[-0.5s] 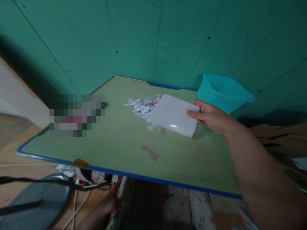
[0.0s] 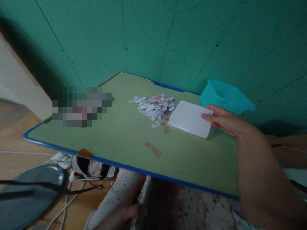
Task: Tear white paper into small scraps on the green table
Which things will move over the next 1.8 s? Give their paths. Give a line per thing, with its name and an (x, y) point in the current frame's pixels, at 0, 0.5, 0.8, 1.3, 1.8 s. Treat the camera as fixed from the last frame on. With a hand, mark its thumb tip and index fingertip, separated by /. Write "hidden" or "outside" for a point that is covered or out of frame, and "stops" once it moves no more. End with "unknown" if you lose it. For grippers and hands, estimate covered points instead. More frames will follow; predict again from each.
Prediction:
white plastic scraper sheet: (191, 119) (183, 125) (166, 137) (157, 143) (153, 149)
small bunch of reddish paper scraps: (153, 149) (153, 149) (152, 152) (146, 162) (143, 167)
stained white box: (185, 210) (155, 209) (156, 209) (147, 199) (143, 203)
left hand: (141, 213)/(150, 176) (121, 190)/(126, 170) (117, 191)/(122, 170) (104, 193)/(103, 189) (101, 194)/(110, 174)
right hand: (202, 116)/(200, 114) (194, 124)/(190, 120) (178, 133)/(176, 130) (169, 138)/(169, 137) (166, 144)/(167, 143)

